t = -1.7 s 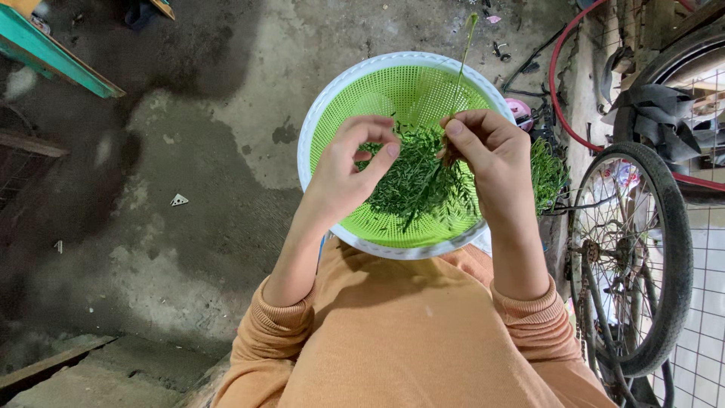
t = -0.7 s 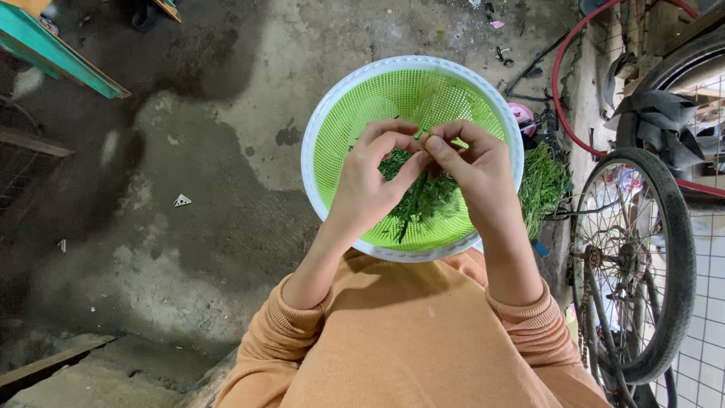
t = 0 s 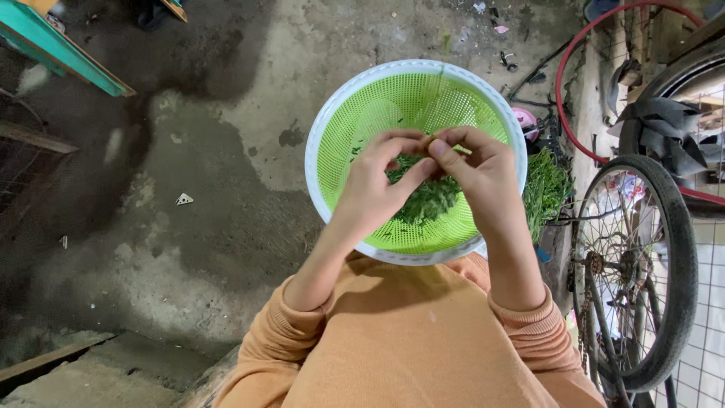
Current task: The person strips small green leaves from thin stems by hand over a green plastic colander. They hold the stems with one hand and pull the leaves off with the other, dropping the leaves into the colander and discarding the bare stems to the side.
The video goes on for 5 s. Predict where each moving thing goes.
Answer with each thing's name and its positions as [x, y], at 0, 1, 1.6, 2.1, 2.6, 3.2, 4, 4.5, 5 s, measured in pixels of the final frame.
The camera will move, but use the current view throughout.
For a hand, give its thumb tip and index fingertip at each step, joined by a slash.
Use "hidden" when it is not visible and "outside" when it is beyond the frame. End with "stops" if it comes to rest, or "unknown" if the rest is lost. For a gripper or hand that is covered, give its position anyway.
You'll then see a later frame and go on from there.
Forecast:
thin green leafy sprig: [428, 150] [405, 159] [403, 156] [397, 154] [401, 154] [402, 152] [389, 155] stops
left hand: [430, 166]/[425, 151] [401, 135]/[399, 138] [422, 155]/[411, 138] [421, 161]/[408, 155] [419, 174]/[410, 159] [426, 168]/[410, 158] [420, 170]/[399, 159] stops
right hand: [439, 146]/[434, 142] [453, 151]/[454, 122] [436, 164]/[441, 126] [438, 167]/[445, 128] [444, 166]/[448, 129] [439, 171]/[441, 133] [444, 164]/[449, 134] [438, 169]/[444, 137] [438, 165]/[449, 136]

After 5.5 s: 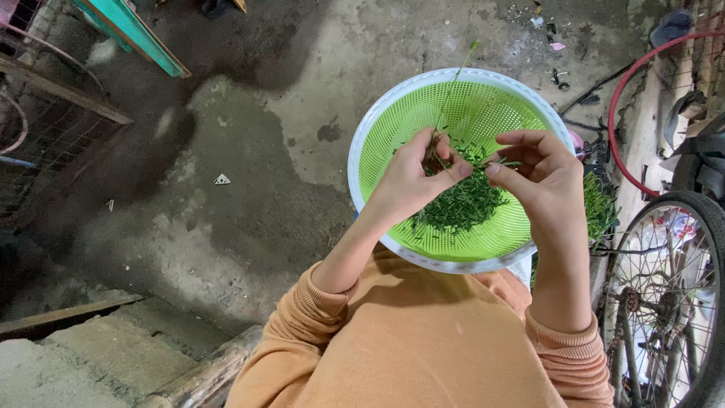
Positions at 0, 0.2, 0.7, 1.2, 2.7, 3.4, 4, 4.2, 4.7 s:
thin green leafy sprig: [436, 150] [437, 153] [430, 153] [415, 146] [461, 148] [487, 147] [478, 151] [458, 121] [483, 118]
left hand: [470, 172]/[444, 160] [474, 170]/[449, 158] [462, 163]/[430, 157] [451, 145]/[419, 142] [467, 154]/[466, 145] [434, 131]/[397, 82] [469, 159]/[465, 153] [455, 135]/[458, 130] [475, 155]/[467, 139]
right hand: [492, 169]/[503, 139] [479, 173]/[491, 141] [514, 159]/[531, 140] [491, 163]/[490, 144] [480, 163]/[481, 155] [493, 162]/[496, 149] [513, 162]/[552, 116] [543, 141]/[602, 101] [499, 149]/[490, 145]

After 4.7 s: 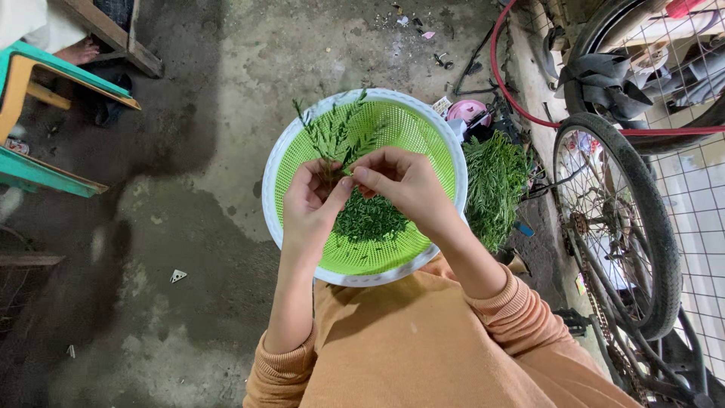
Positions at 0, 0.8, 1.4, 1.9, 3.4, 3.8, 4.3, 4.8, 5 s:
thin green leafy sprig: [336, 147] [321, 152] [320, 154] [321, 155] [293, 162] [278, 169] [280, 166] [285, 163] [273, 168]
left hand: [346, 180]/[337, 168] [345, 181]/[331, 179] [340, 182]/[335, 171] [343, 184]/[331, 175] [336, 182]/[320, 176] [331, 179]/[311, 179] [335, 183]/[308, 189] [342, 183]/[309, 185] [329, 179]/[300, 186]
right hand: [357, 169]/[353, 167] [366, 167]/[361, 157] [374, 166]/[372, 166] [369, 171]/[370, 162] [371, 167]/[369, 161] [369, 169]/[369, 163] [367, 167]/[367, 163] [363, 177]/[363, 171] [374, 165]/[373, 162]

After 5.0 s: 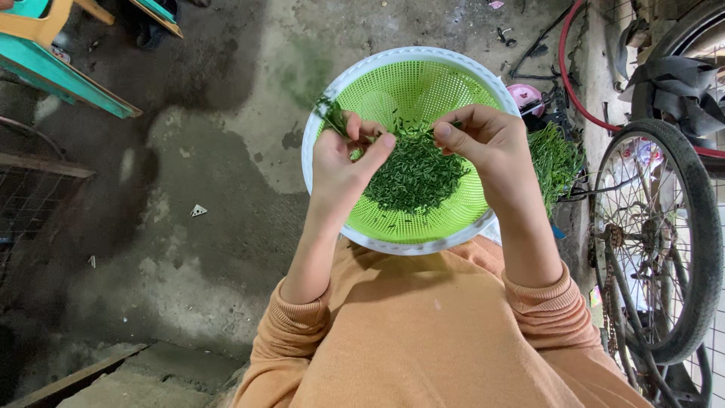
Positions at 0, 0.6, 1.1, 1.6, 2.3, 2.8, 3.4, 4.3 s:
thin green leafy sprig: [333, 116] [345, 120] [318, 111] [320, 111] [326, 122] [338, 124] [338, 128] [380, 162]
left hand: [392, 138]/[358, 140] [402, 146]/[364, 152] [379, 140]/[346, 146] [379, 138]/[344, 144] [377, 141]/[368, 135] [384, 150]/[369, 139] [385, 147]/[374, 137] [395, 158]/[393, 141]
right hand: [442, 129]/[440, 127] [426, 145]/[428, 119] [451, 140]/[455, 109] [462, 119]/[462, 106] [435, 123]/[432, 124] [443, 113]/[437, 112] [415, 154]/[410, 145] [428, 162]/[419, 151]

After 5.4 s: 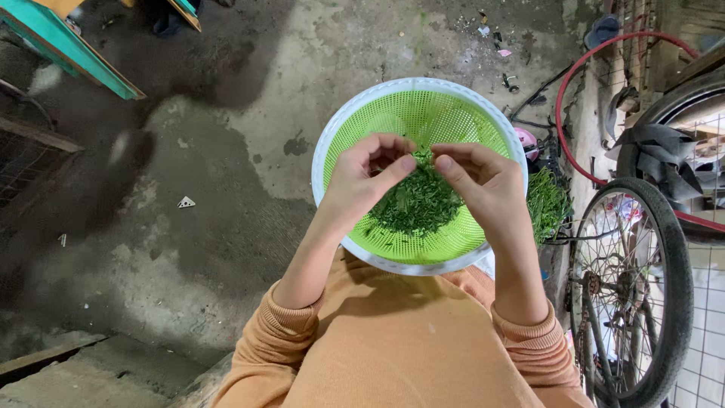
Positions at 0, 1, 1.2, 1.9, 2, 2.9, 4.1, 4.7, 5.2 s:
thin green leafy sprig: [415, 161] [407, 158] [398, 157] [398, 159] [396, 157] [390, 164] [361, 144] [389, 156] [466, 159]
left hand: [412, 162]/[411, 150] [412, 150]/[410, 147] [425, 171]/[408, 153] [420, 172]/[404, 156] [416, 171]/[403, 155] [426, 175]/[394, 159] [399, 151]/[367, 145] [396, 133]/[377, 132] [331, 109]/[289, 70]
right hand: [442, 162]/[438, 149] [437, 175]/[438, 150] [434, 178]/[438, 152] [449, 176]/[455, 152] [454, 175]/[460, 151] [453, 172]/[465, 151] [468, 178]/[476, 138] [413, 193]/[414, 153] [475, 170]/[469, 156]

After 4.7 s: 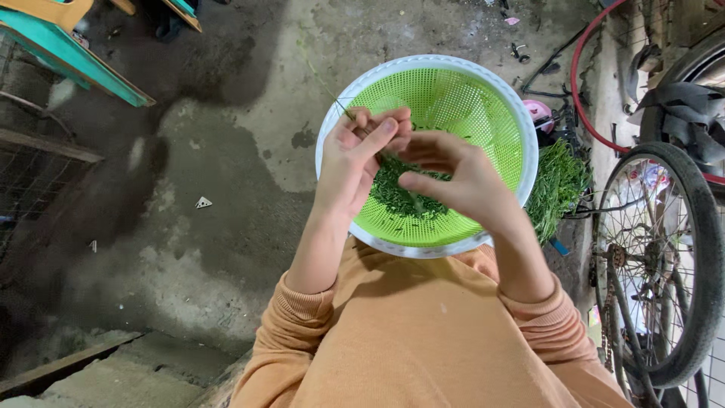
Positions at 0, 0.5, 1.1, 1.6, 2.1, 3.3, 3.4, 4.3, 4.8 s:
thin green leafy sprig: [379, 147] [460, 144] [443, 132] [396, 128] [384, 121] [418, 115] [406, 117] [397, 115] [396, 116]
left hand: [384, 123]/[365, 124] [314, 105]/[267, 69] [415, 152]/[411, 148] [419, 150]/[403, 136] [413, 157]/[403, 141] [412, 168]/[426, 139] [423, 161]/[425, 142] [409, 139]/[407, 132] [419, 142]/[418, 143]
right hand: [406, 182]/[405, 141] [470, 154]/[463, 139] [455, 146]/[456, 120] [444, 154]/[442, 139] [461, 147]/[464, 133] [461, 141]/[469, 124] stops

